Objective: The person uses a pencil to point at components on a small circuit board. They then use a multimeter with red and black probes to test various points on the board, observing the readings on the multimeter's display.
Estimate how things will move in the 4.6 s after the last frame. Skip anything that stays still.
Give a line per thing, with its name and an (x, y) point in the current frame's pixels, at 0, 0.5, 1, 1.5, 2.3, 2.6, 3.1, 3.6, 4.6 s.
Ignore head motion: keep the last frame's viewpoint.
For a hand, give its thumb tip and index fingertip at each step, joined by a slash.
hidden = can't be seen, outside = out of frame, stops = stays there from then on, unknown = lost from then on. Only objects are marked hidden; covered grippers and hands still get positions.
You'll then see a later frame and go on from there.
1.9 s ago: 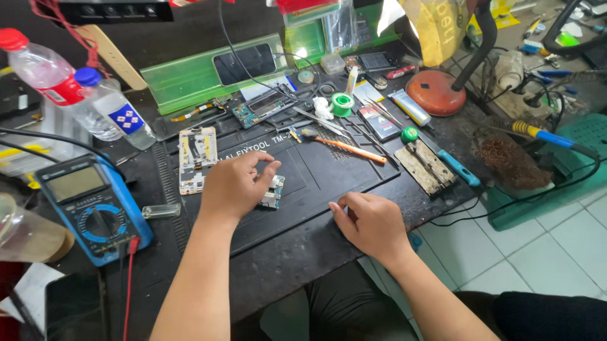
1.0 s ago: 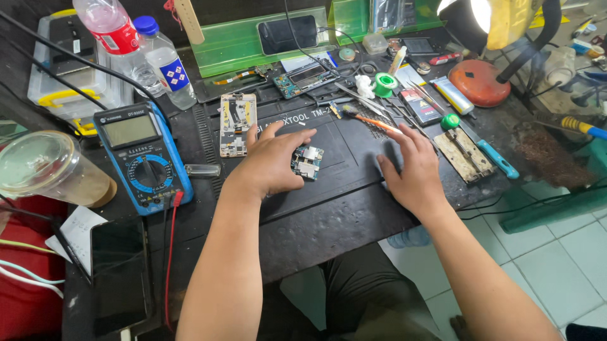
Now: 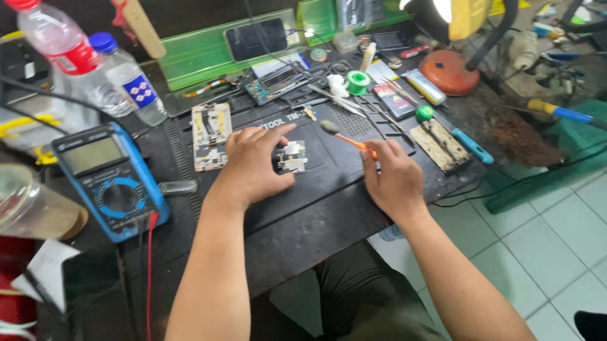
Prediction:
orange toothbrush: (357, 144) (348, 149) (341, 157) (337, 159) (366, 106) (341, 84) (320, 104) (313, 115) (326, 97)
small clear bottle with blue and white label: (135, 85) (135, 85) (135, 85) (135, 85) (217, 80) (261, 109) (279, 134) (266, 140) (237, 115)
blue bottle cap: (102, 42) (102, 42) (102, 42) (102, 42) (205, 33) (279, 77) (295, 108) (290, 113) (315, 106)
left hand: (291, 179)/(293, 128) (277, 131)/(256, 103) (230, 107)/(166, 80) (179, 60)/(149, 58) (260, 101)/(247, 80) (259, 134)/(251, 112) (275, 162)/(269, 106) (268, 160)/(264, 118) (250, 132)/(230, 99)
right hand: (365, 153)/(364, 145) (363, 159)/(360, 151) (352, 167)/(348, 159) (352, 167)/(348, 162) (345, 110)/(346, 104) (320, 93)/(315, 80) (302, 117)/(302, 114) (296, 130)/(285, 107) (319, 118)/(310, 101)

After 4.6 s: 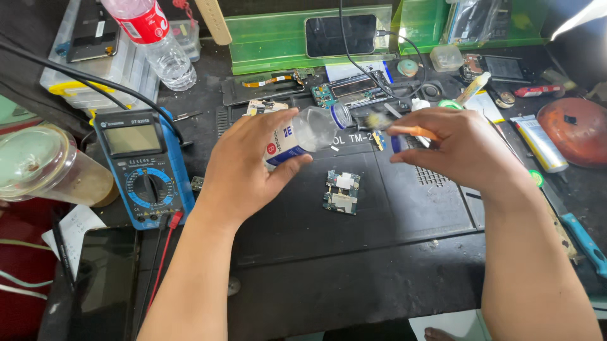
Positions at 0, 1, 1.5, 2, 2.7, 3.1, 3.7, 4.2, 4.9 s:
orange toothbrush: (412, 131) (344, 144) (343, 138) (404, 107) (453, 91) (427, 108) (392, 86) (398, 82) (350, 114)
small clear bottle with blue and white label: (299, 135) (306, 146) (303, 138) (276, 114) (329, 165) (329, 170) (359, 153) (221, 62) (181, 61)
blue bottle cap: (396, 144) (392, 178) (392, 178) (392, 178) (374, 149) (366, 153) (286, 79) (216, 15) (148, 16)
left hand: (308, 157)/(296, 113) (312, 162)/(314, 127) (300, 155)/(307, 119) (286, 130)/(266, 93) (320, 192)/(322, 121) (323, 194)/(321, 111) (336, 156)/(383, 139) (238, 72)/(197, 41) (199, 76)/(152, 62)
right hand: (395, 157)/(391, 133) (370, 139)/(364, 147) (375, 136)/(364, 138) (395, 154)/(427, 149) (374, 163)/(419, 139) (366, 166)/(408, 152) (391, 120)/(409, 139) (392, 106)/(412, 130) (373, 133)/(372, 137)

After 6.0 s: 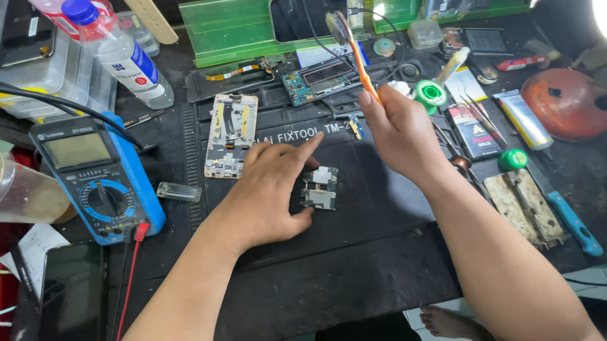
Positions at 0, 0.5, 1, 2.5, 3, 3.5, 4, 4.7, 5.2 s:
orange toothbrush: (362, 72) (343, 98) (338, 98) (360, 99) (343, 112) (341, 111) (352, 102) (327, 143) (333, 135)
small circuit board with metal shields: (321, 188) (317, 170) (294, 151) (290, 152) (288, 151) (287, 148) (274, 137) (277, 142) (276, 144)
left hand: (311, 212)/(325, 137) (307, 200)/(309, 122) (284, 148)/(285, 135) (271, 151)/(288, 142) (266, 151)/(287, 140) (269, 144)/(285, 137) (253, 140)/(269, 123) (256, 145)/(275, 126) (258, 143)/(276, 125)
right hand: (366, 95)/(391, 122) (334, 155)/(359, 147) (315, 147)/(338, 148) (376, 87)/(405, 116) (360, 98)/(386, 122) (353, 102)/(377, 118) (369, 93)/(391, 109) (331, 133)/(361, 137) (341, 124)/(367, 129)

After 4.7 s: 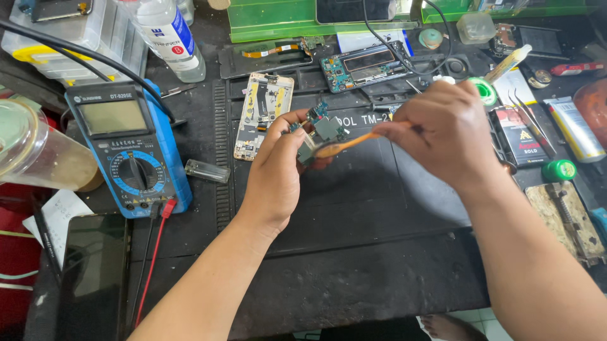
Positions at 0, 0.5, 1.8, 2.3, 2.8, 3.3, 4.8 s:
orange toothbrush: (366, 137) (372, 132) (381, 111) (418, 89) (393, 125) (413, 109) (493, 82)
small circuit board with metal shields: (318, 133) (317, 134) (323, 139) (324, 139) (319, 136) (320, 138) (336, 186)
left hand: (296, 133)/(315, 115) (298, 132)/(317, 114) (307, 131)/(324, 120) (307, 135)/(322, 123) (302, 132)/(317, 117) (301, 134)/(320, 121) (340, 212)/(355, 150)
right hand: (373, 127)/(403, 135) (385, 119)/(412, 127) (383, 104)/(408, 117) (425, 81)/(444, 104) (398, 119)/(422, 118) (417, 100)/(443, 103) (481, 120)/(495, 115)

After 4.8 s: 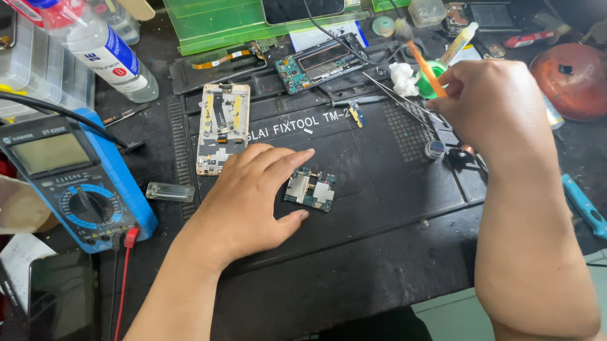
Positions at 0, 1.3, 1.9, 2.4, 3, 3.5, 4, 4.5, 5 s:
orange toothbrush: (425, 70) (375, 140) stops
tiny blue and gold circuit strip: (356, 114) (313, 111) (298, 117) stops
left hand: (305, 216)/(312, 153) (234, 133)/(232, 129) unknown
right hand: (434, 105)/(447, 98) (314, 111)/(315, 118) (331, 109)/(338, 132) (331, 87)/(342, 120) (343, 87)/(346, 123) (350, 82)/(348, 106) (342, 91)/(342, 112) stops

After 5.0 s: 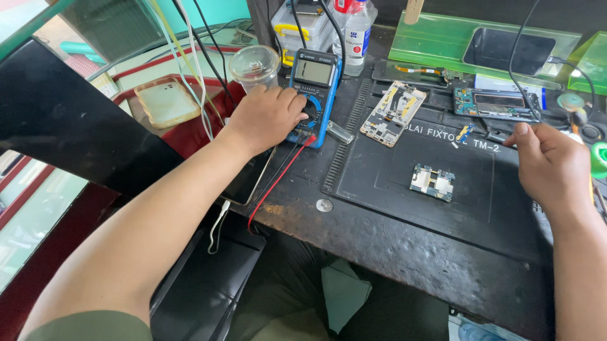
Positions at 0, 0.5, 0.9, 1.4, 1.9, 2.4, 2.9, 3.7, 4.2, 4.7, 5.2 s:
red multimeter probe: hidden hidden hidden hidden hidden hidden hidden outside outside (370, 314) (362, 289)
black multimeter probe: hidden hidden hidden hidden hidden hidden hidden outside outside (252, 290) (274, 283)
left hand: (308, 115)/(294, 105) (298, 126)/(293, 99) (299, 128)/(289, 97) (254, 246)/(257, 254) (257, 229)/(260, 228) (251, 259)/(257, 265) (239, 306)/(240, 322) outside outside (244, 284)/(256, 275) (286, 287)/(277, 252)
right hand: (523, 128)/(509, 146) (525, 125)/(512, 142) (526, 125)/(512, 145) (531, 127)/(515, 143) (392, 286)/(392, 275) (256, 262)/(262, 246) (289, 243)/(275, 251) outside outside (348, 322)/(353, 311) (345, 293)/(347, 305)

